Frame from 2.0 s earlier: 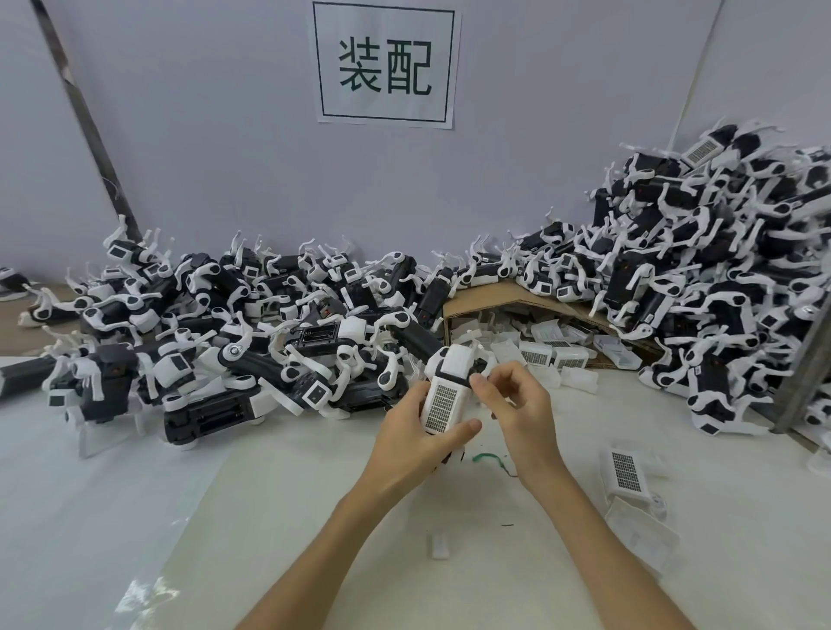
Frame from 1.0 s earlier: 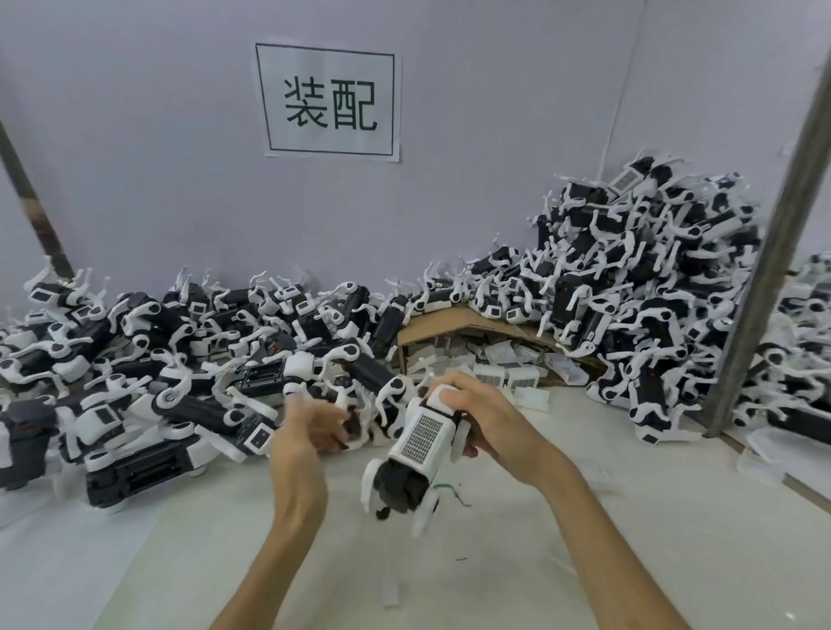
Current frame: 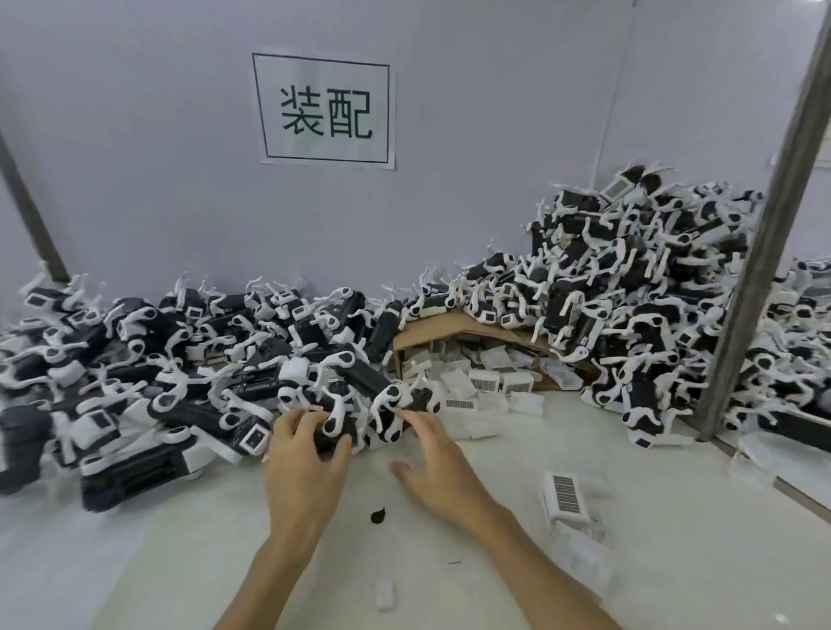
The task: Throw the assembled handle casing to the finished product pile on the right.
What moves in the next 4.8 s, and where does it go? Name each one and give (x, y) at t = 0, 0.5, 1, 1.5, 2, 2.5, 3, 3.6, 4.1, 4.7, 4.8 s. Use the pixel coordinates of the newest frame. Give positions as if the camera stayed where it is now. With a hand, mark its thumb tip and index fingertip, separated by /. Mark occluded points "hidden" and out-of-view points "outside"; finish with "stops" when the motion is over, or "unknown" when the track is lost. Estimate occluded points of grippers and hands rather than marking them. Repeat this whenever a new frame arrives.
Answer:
black handle with white legs: (331, 426) (331, 421) (352, 417) (379, 418) (388, 424) (375, 409) (376, 426) (375, 415) (394, 431) (389, 433) (387, 433)
white vented casing: (565, 496) (565, 496) (565, 496) (565, 496) (565, 496) (564, 488) (482, 396) (432, 420) (416, 420) (416, 425) (409, 424)
left hand: (346, 441)/(329, 422) (324, 399)/(321, 415) (315, 394)/(347, 388) (341, 421)/(357, 408) (377, 446)/(377, 391) (377, 415)/(391, 430) (370, 415)/(403, 432) (375, 416)/(385, 439) (396, 427)/(398, 456) (382, 417)/(367, 465) (382, 418)/(380, 457)
right hand: (388, 460)/(397, 406) (374, 462)/(394, 405) (384, 444)/(392, 407) (379, 440)/(389, 415) (394, 421)/(389, 428) (535, 509)/(553, 483) (458, 413)/(471, 366) (428, 421)/(417, 401) (410, 424)/(410, 401) (424, 442)/(416, 404) (428, 454)/(409, 414)

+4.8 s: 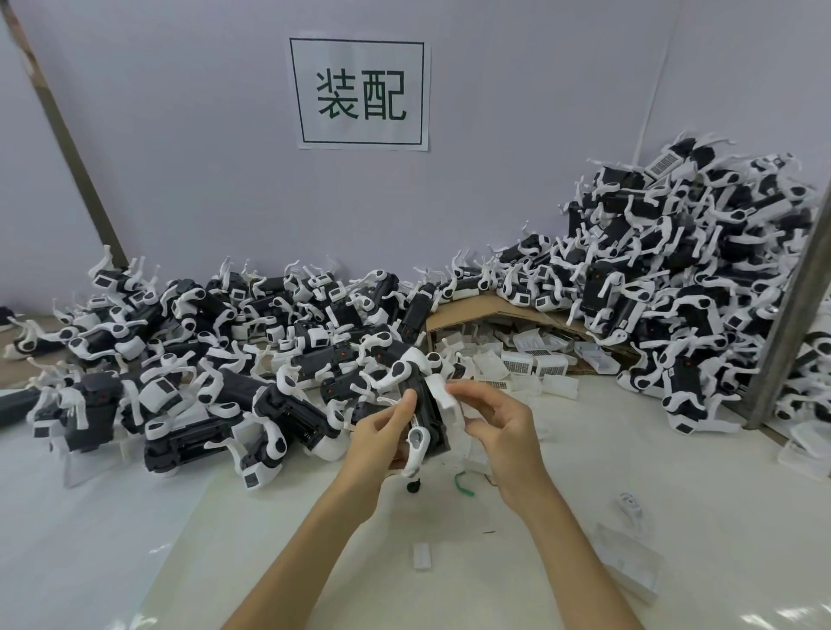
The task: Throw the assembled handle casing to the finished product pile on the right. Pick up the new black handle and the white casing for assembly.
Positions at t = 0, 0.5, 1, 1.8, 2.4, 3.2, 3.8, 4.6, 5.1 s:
black handle with white legs: (423, 407) (422, 407) (425, 410) (421, 411) (442, 445) (433, 466) (744, 5) hidden hidden
white vented casing: (444, 399) (436, 398) (434, 403) (425, 413) (441, 448) (436, 468) outside hidden hidden
black handle with white legs: hidden (371, 415) (371, 415) (371, 415) (371, 415) (371, 415) (371, 415) (413, 419) (428, 423)
left hand: (418, 393)/(416, 431) (420, 392)/(433, 431) (426, 396)/(448, 417) (433, 401)/(451, 405) (466, 438)/(467, 448) (440, 414)/(441, 448) (376, 385)/(403, 418) (403, 426)/(417, 399) (388, 440)/(425, 407)
right hand: (461, 430)/(444, 390) (451, 416)/(442, 391) (450, 407)/(450, 386) (428, 408)/(429, 396) (439, 404)/(440, 390) (450, 429)/(435, 399) (629, 79)/(628, 110) (412, 430)/(416, 401) (443, 395)/(447, 397)

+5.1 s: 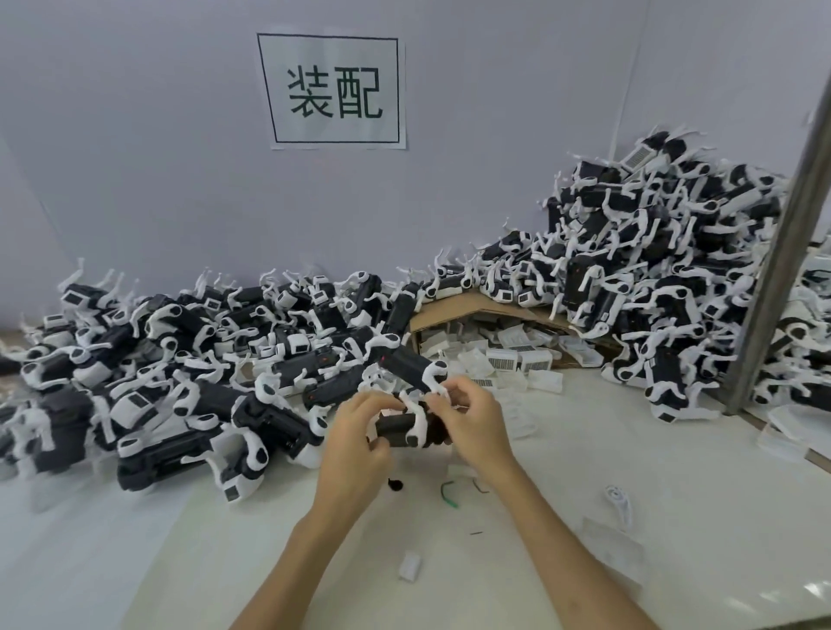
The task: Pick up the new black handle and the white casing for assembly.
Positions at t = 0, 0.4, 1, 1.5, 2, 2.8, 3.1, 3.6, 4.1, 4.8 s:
black handle with white legs: (409, 426) (410, 399) (384, 403) (366, 422) (400, 421) (395, 413) (393, 412) (378, 418) (369, 421) (380, 419)
white vented casing: (464, 465) (464, 465) (464, 465) (459, 431) (457, 402) (409, 407) (405, 409) (382, 415) (373, 423) (385, 421)
left hand: (372, 444)/(409, 409) (381, 408)/(360, 376) (372, 385)/(385, 386) (360, 382)/(372, 394) (367, 385)/(404, 386) (382, 388)/(401, 382) (379, 387)/(400, 381) (395, 402)/(385, 386) (378, 399)/(392, 388) (383, 393)/(391, 387)
right hand: (427, 395)/(431, 398) (445, 393)/(432, 392) (446, 407)/(449, 400) (452, 407)/(450, 410) (447, 395)/(436, 379) (409, 409)/(415, 393) (403, 414)/(407, 399) (405, 408)/(393, 397) (376, 430)/(374, 396) (380, 421)/(382, 405)

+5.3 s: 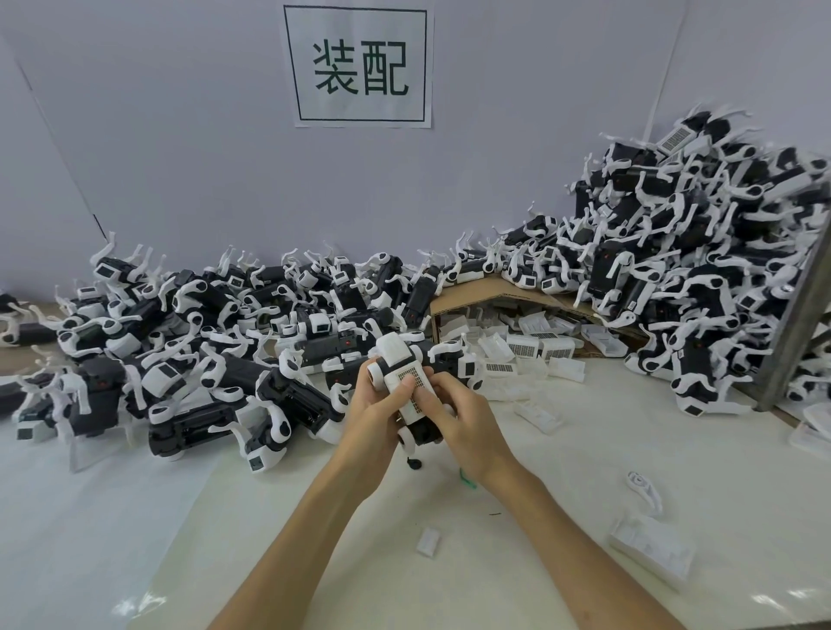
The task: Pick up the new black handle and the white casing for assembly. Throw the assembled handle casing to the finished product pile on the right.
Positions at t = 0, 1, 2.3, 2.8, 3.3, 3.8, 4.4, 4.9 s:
black handle with white legs: (408, 390) (419, 395) (434, 411) (460, 438) outside hidden hidden hidden
white vented casing: (412, 394) (417, 415) (433, 416) (467, 425) outside hidden hidden hidden
black handle with white legs: (447, 360) (447, 360) (447, 360) (447, 360) (447, 360) (447, 360) (441, 379) (453, 370)
left hand: (419, 377)/(413, 360) (428, 417)/(432, 375) (436, 389)/(432, 362) (353, 363)/(372, 360) (363, 364)/(379, 363) (373, 381)/(358, 353) (423, 418)/(439, 395) (434, 435)/(432, 358)
right hand: (415, 385)/(407, 383) (439, 375)/(458, 409) (445, 377)/(433, 367) (482, 382)/(462, 377) (671, 63)/(662, 88) (451, 371)/(470, 339) (430, 415)/(440, 380) (475, 370)/(476, 353)

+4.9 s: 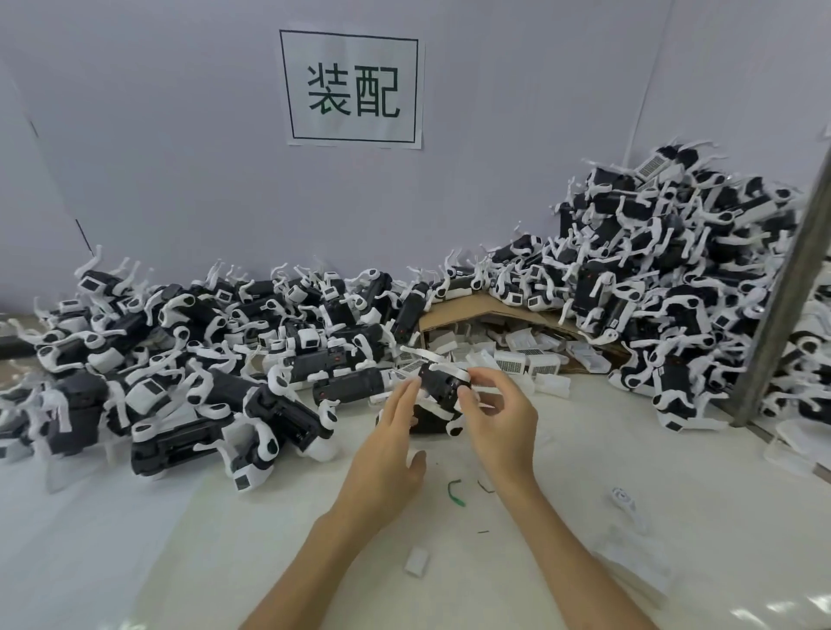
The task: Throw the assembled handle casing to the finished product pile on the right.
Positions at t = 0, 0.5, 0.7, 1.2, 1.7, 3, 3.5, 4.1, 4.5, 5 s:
black handle with white legs: (441, 387) (428, 394) (397, 382) (386, 379) (395, 379) (437, 414) stops
white vented casing: hidden hidden (484, 370) (489, 396) (488, 390) (449, 417) (443, 414) (431, 421) stops
left hand: (422, 451)/(421, 375) (416, 423)/(404, 369) (391, 404)/(372, 365) (404, 393)/(383, 379) (394, 395)/(409, 386) (434, 425)/(450, 418) (443, 418)/(450, 412) (444, 434)/(439, 407) (440, 450)/(441, 415) (439, 418)/(443, 404)
right hand: (463, 387)/(465, 370) (454, 383)/(453, 383) (483, 389)/(483, 372) (495, 387)/(476, 379) (486, 375)/(473, 373) (451, 392)/(447, 402) (446, 400)/(442, 394) (427, 416)/(418, 404) (421, 423)/(417, 407) (438, 392)/(417, 404)

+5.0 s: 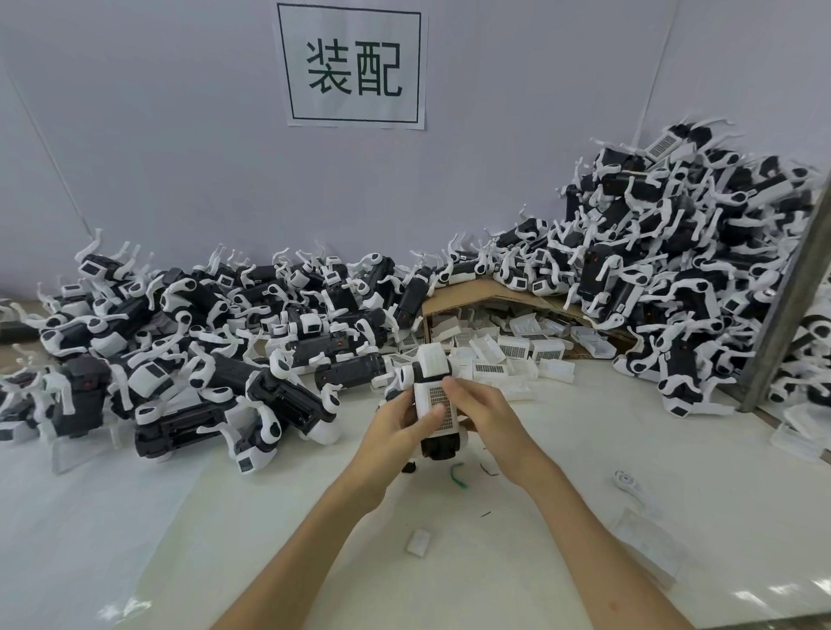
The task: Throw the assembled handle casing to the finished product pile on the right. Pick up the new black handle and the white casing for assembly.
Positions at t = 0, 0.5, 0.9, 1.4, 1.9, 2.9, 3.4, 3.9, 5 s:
black handle with white legs: (435, 403) (408, 386) (415, 392) (414, 395) (416, 387) (413, 391) (424, 394) (616, 116) hidden
white vented casing: (436, 408) (408, 389) (407, 407) (406, 410) (411, 402) (403, 403) (419, 398) (627, 107) hidden
left hand: (442, 402)/(446, 388) (425, 385)/(422, 385) (421, 406)/(411, 396) (414, 412)/(406, 405) (433, 398)/(421, 394) (421, 406)/(408, 380) (409, 390)/(416, 379) (366, 370)/(395, 369) (403, 402)/(391, 381)
right hand: (441, 375)/(420, 388) (428, 397)/(435, 396) (434, 384)/(446, 407) (441, 378)/(441, 415) (428, 389)/(427, 370) (420, 402)/(442, 377) (436, 386)/(430, 353) (629, 141)/(606, 149) (451, 413)/(436, 381)

